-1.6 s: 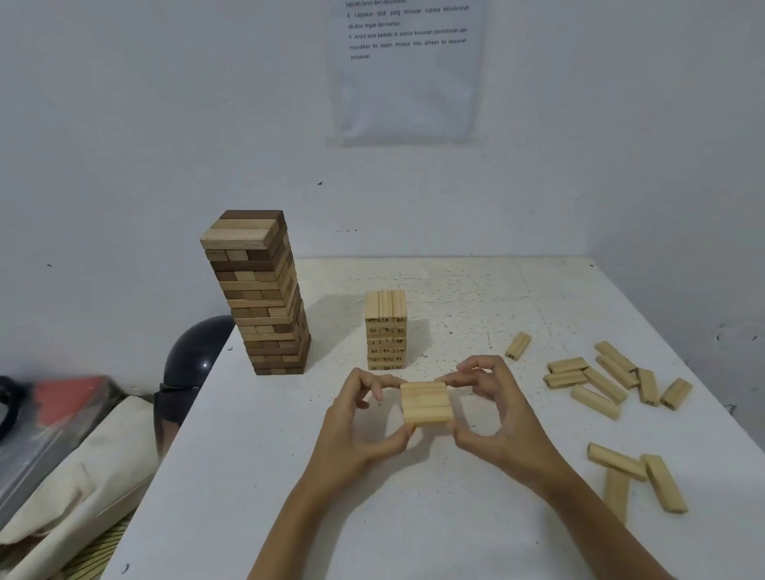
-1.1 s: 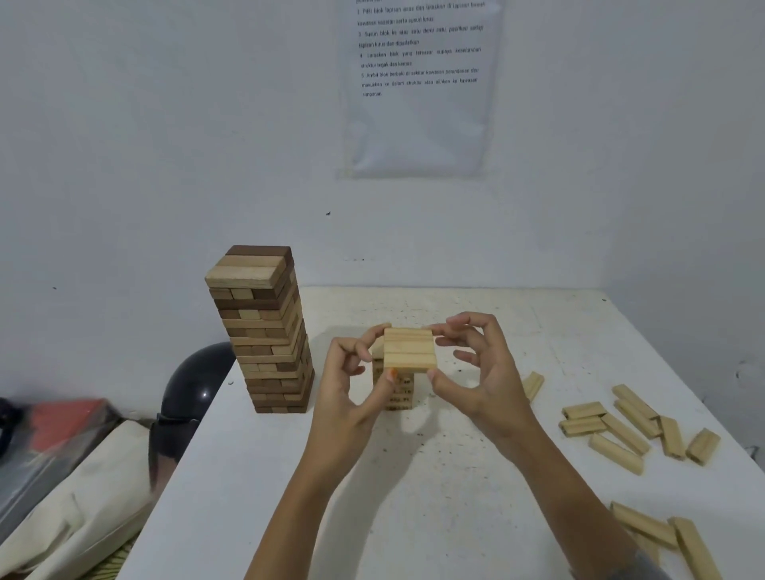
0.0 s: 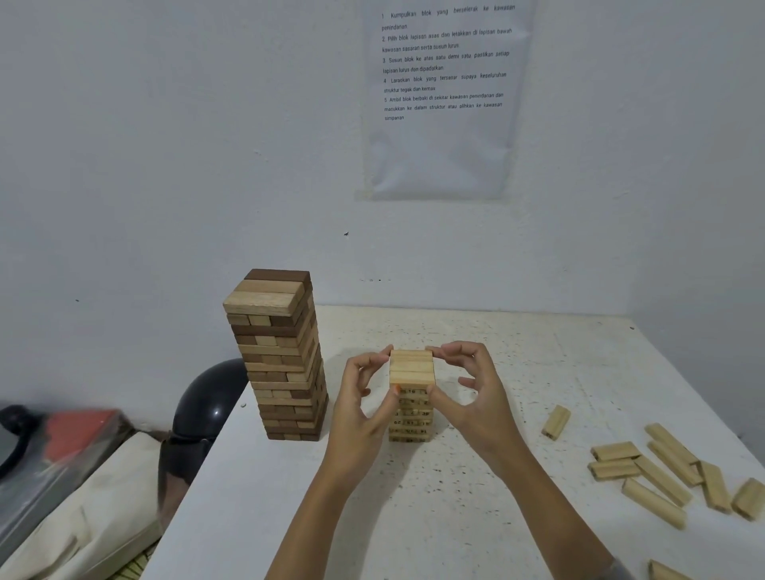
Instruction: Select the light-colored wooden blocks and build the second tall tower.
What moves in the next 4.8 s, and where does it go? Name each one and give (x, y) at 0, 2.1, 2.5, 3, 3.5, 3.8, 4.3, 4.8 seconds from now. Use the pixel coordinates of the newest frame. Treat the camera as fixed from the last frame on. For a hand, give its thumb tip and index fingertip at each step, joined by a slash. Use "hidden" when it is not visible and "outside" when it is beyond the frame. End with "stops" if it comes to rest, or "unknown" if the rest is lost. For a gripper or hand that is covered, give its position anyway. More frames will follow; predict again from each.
light wooden block: (669, 573) (669, 573) (677, 578) outside (659, 546) (644, 498) (615, 468) (599, 476)
light wooden block: outside outside outside outside outside (737, 524) (710, 500) (724, 488)
light wooden block: (662, 481) (662, 481) (662, 481) (662, 481) (662, 481) (662, 481) (660, 476) (667, 465)
left hand: (396, 386)/(389, 360) (455, 383)/(474, 348) (577, 479)/(606, 471) outside/(718, 547) (699, 561)/(717, 542) (648, 483)/(675, 486) (628, 459)/(631, 453) (605, 453)/(616, 438)
right hand: (424, 387)/(438, 353) (494, 380)/(490, 353) (608, 486)/(597, 470) outside/(720, 551) outside/(736, 530) (707, 516)/(700, 496) (665, 478)/(676, 478) (677, 468)/(674, 454)

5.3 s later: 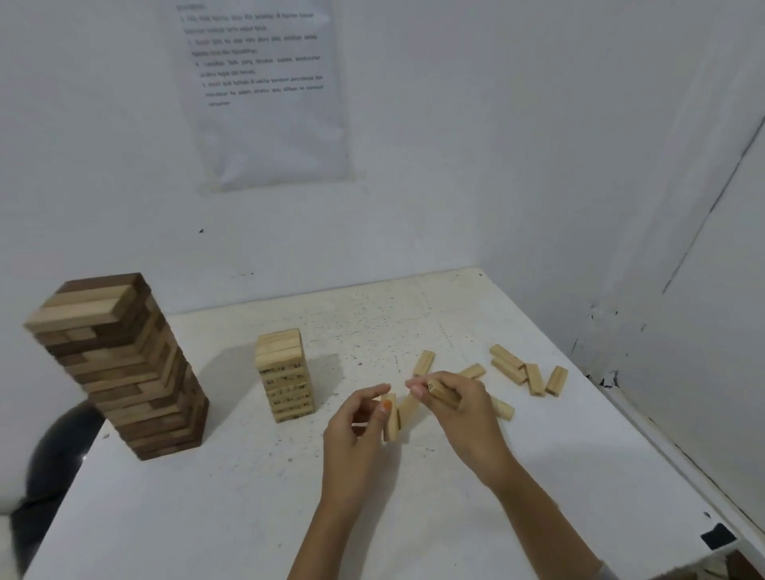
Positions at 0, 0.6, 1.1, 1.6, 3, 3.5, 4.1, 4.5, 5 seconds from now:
light wooden block: (390, 419) (328, 469) (327, 474) (333, 472) (334, 472) (299, 428) (260, 344) stops
light wooden block: (445, 393) (409, 430) (380, 461) (365, 462) (366, 463) (336, 417) (293, 338) stops
light wooden block: (410, 403) (356, 466) (356, 466) (351, 466) (351, 466) (319, 422) (277, 341) stops
left hand: (385, 401)/(392, 388) (324, 448)/(332, 435) (344, 494)/(328, 428) (348, 492)/(327, 431) (349, 494)/(325, 432) (314, 456)/(290, 394) (272, 362)/(255, 324) (270, 357)/(255, 321) (216, 335)/(219, 314)
right hand: (411, 387)/(405, 383) (361, 411)/(346, 415) (365, 439)/(360, 418) (357, 501)/(345, 424) (358, 492)/(351, 417) (328, 450)/(320, 375) (283, 362)/(276, 305) (280, 359)/(276, 306) (316, 313)/(304, 294)

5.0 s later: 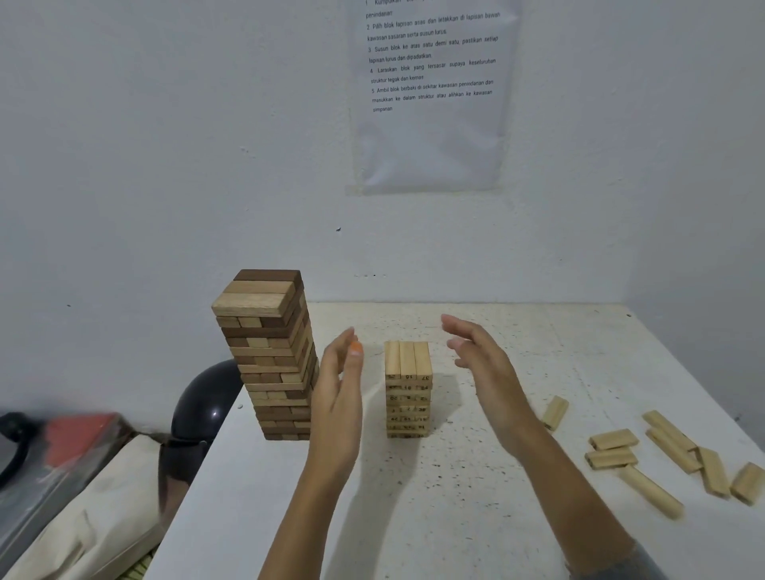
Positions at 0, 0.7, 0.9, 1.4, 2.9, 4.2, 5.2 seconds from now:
light wooden block: outside outside outside outside outside (551, 541) (465, 514)
light wooden block: (611, 458) (611, 458) (611, 458) (611, 458) (636, 489) (515, 523) (445, 521)
light wooden block: (651, 491) (651, 491) (651, 491) (651, 491) (730, 520) (595, 531) (498, 485)
left hand: (355, 344)/(357, 320) (382, 343)/(383, 326) (390, 339)/(389, 326) (369, 348)/(363, 321) (635, 493)/(644, 459) (510, 498)/(516, 475) (426, 496)/(435, 479)
right hand: (452, 337)/(440, 314) (425, 342)/(407, 339) (427, 343)/(411, 337) (466, 341)/(456, 323) (719, 506)/(703, 477) (547, 513)/(549, 504) (506, 476)/(484, 454)

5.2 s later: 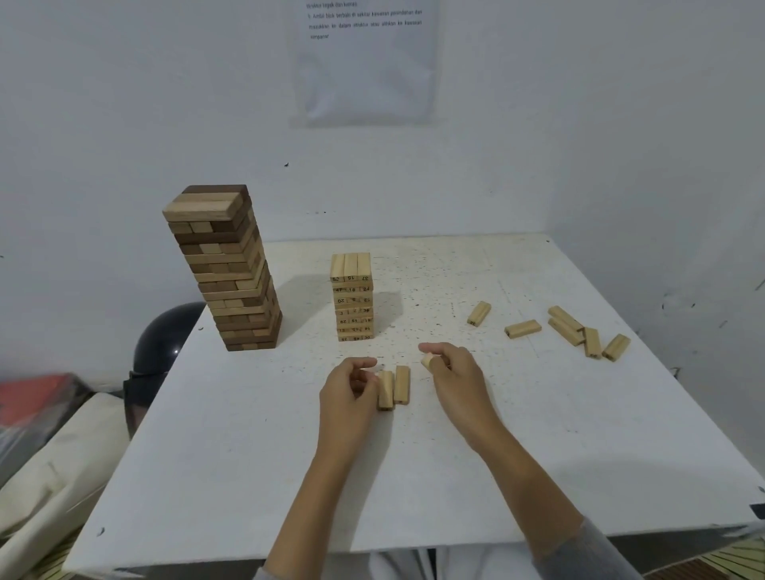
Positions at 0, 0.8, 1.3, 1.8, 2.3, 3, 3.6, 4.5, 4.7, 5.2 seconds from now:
light wooden block: (402, 385) (405, 386) (407, 381) (407, 381) (408, 381) (409, 381) (387, 318) (350, 256) stops
light wooden block: (385, 390) (393, 392) (406, 394) (408, 394) (408, 394) (409, 393) (388, 331) (350, 266) stops
light wooden block: (428, 361) (415, 379) (406, 369) (406, 369) (407, 369) (406, 369) (385, 306) (352, 249) stops
left hand: (370, 375)/(377, 361) (385, 384)/(382, 355) (392, 405)/(367, 350) (393, 406)/(380, 372) (398, 397)/(376, 346) (401, 400)/(399, 383) (374, 336)/(357, 310) (340, 275)/(329, 247) (340, 274)/(328, 247) (304, 244)/(316, 226)
right hand: (435, 354)/(418, 342) (390, 401)/(407, 347) (426, 392)/(444, 364) (428, 389)/(439, 374) (422, 397)/(427, 350) (422, 400)/(417, 380) (403, 342)/(416, 292) (359, 270)/(375, 237) (359, 271)/(374, 238) (385, 242)/(379, 225)

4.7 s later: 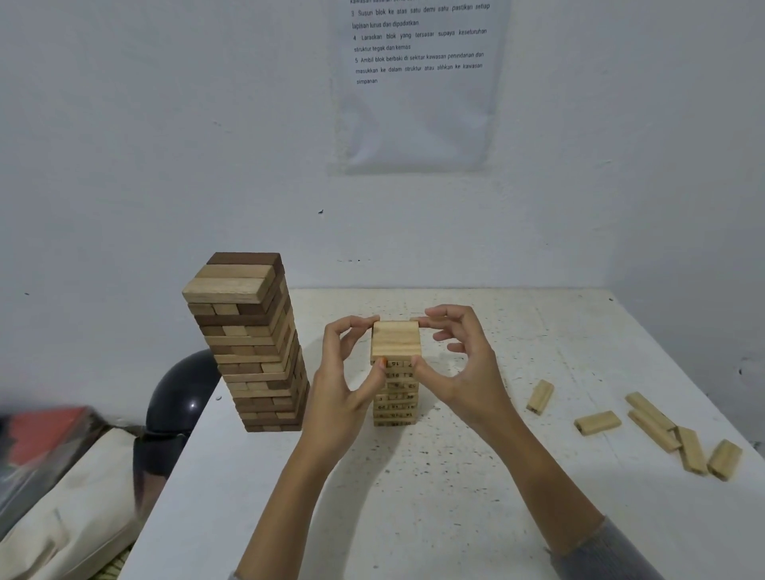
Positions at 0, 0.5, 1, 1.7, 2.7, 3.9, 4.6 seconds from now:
light wooden block: (540, 396) (540, 396) (540, 396) (540, 396) (540, 396) hidden (677, 432)
light wooden block: (598, 422) (598, 422) (598, 422) (598, 422) (598, 422) (615, 441) (685, 460)
left hand: (383, 357)/(370, 325) (343, 324)/(356, 297) (363, 324)/(386, 306) (365, 328)/(397, 321) (445, 430)/(461, 406) (568, 401)/(575, 397) (673, 439)/(690, 420)
right hand: (408, 361)/(425, 317) (440, 325)/(430, 298) (417, 323)/(387, 322) (421, 327)/(381, 332) (502, 404)/(484, 387) (605, 431)/(599, 417) (732, 460)/(742, 428)

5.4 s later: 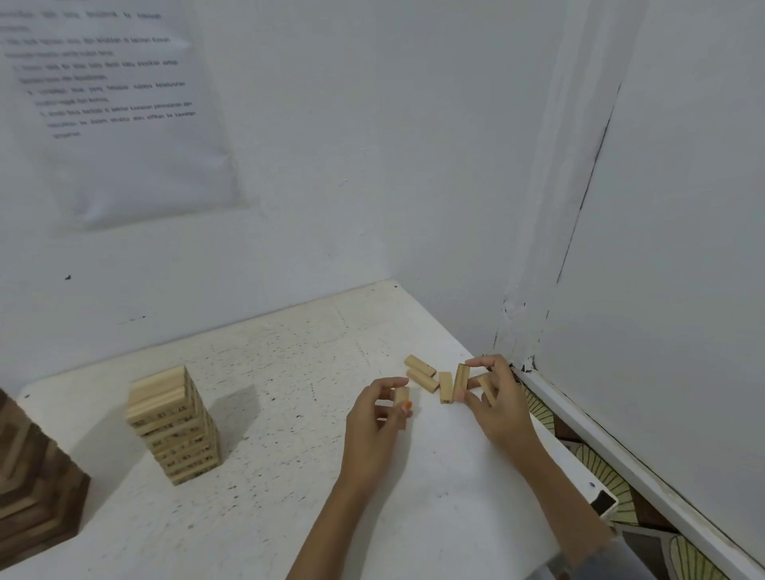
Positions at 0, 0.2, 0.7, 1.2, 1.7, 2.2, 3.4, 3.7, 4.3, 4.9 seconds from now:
light wooden block: (402, 403) (379, 416) (287, 478) (251, 520) (242, 523) (245, 518) (243, 523) (224, 522) (117, 407) (127, 391)
light wooden block: (488, 387) (449, 402) (333, 460) (312, 477) (290, 494) (281, 501) (279, 506) (263, 502) (165, 390) (167, 375)
light wooden block: (461, 381) (425, 394) (304, 471) (265, 508) (265, 508) (264, 508) (262, 513) (245, 512) (141, 398) (148, 383)
left hand: (402, 401)/(408, 383) (378, 407)/(383, 393) (280, 466)/(289, 442) (248, 503)/(247, 478) (260, 536)/(233, 475) (262, 535)/(232, 480) (264, 541)/(230, 481) (245, 541)/(206, 478) (135, 426)/(83, 373) (144, 400)/(110, 361)
right hand: (460, 395)/(464, 369) (421, 400)/(424, 382) (306, 465)/(298, 446) (282, 474)/(263, 459) (287, 464)/(275, 459) (286, 529)/(261, 444) (279, 537)/(263, 458) (266, 534)/(243, 453) (166, 421)/(143, 346) (162, 402)/(145, 342)

